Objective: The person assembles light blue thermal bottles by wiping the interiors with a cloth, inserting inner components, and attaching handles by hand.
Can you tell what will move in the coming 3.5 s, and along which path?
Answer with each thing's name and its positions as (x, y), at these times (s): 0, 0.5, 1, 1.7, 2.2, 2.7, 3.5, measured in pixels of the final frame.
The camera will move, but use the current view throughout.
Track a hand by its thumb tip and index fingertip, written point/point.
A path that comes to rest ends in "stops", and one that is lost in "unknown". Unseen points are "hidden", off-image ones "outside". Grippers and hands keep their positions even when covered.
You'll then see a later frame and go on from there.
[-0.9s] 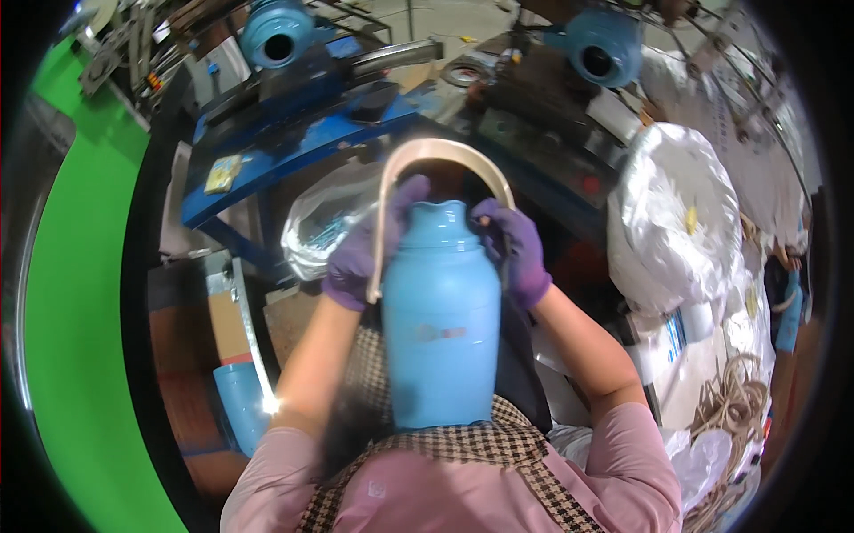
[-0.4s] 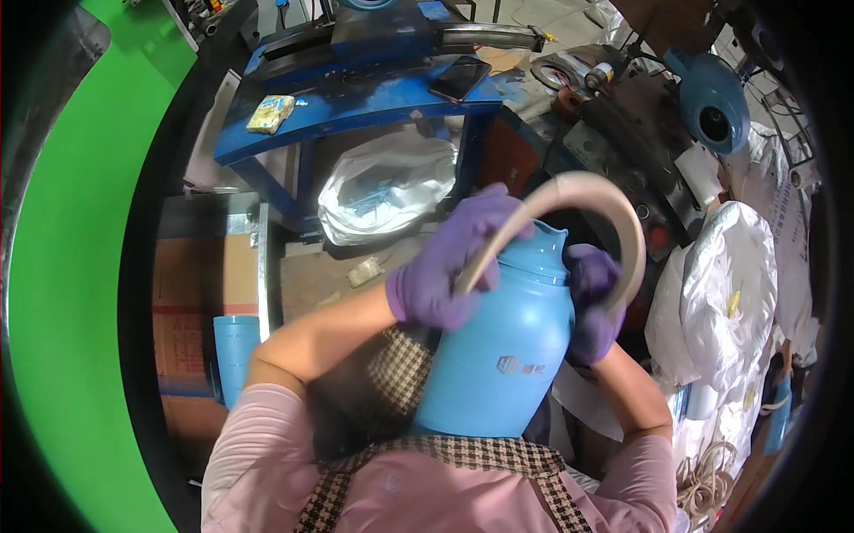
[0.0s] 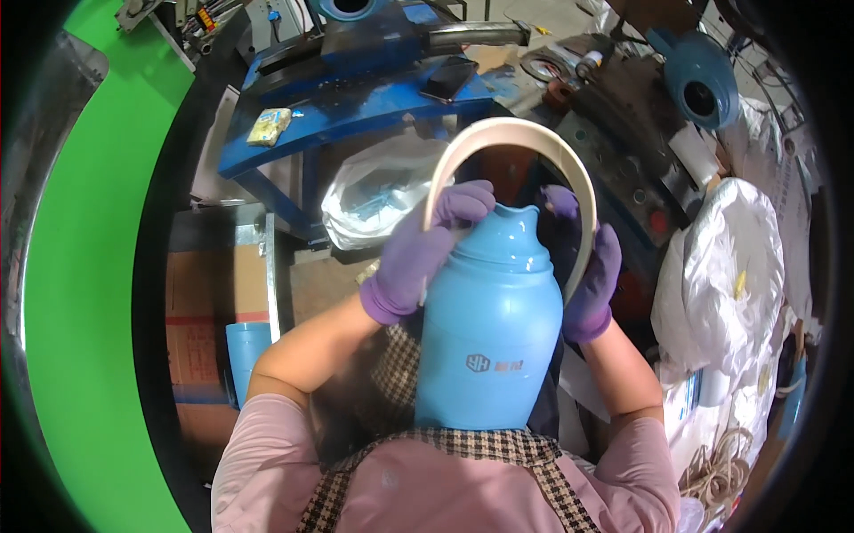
light blue thermal bottle: (491, 326) (508, 334) (496, 354) (496, 339) (505, 336) (506, 323) (504, 327)
beige curved handle: (507, 131) (472, 450) (497, 197) (512, 125) (546, 150) (467, 345) (557, 160)
left hand: (464, 234)/(487, 221) (445, 393)/(473, 383) (424, 230)/(472, 243) (491, 216)/(516, 211) (501, 223)/(527, 220) (514, 226)/(537, 226) (493, 234)/(521, 191)
right hand: (591, 228)/(554, 198) (579, 225)/(527, 226) (594, 289)/(557, 235) (556, 238)/(534, 219) (574, 251)/(563, 234) (524, 345)/(527, 326) (602, 267)/(595, 258)

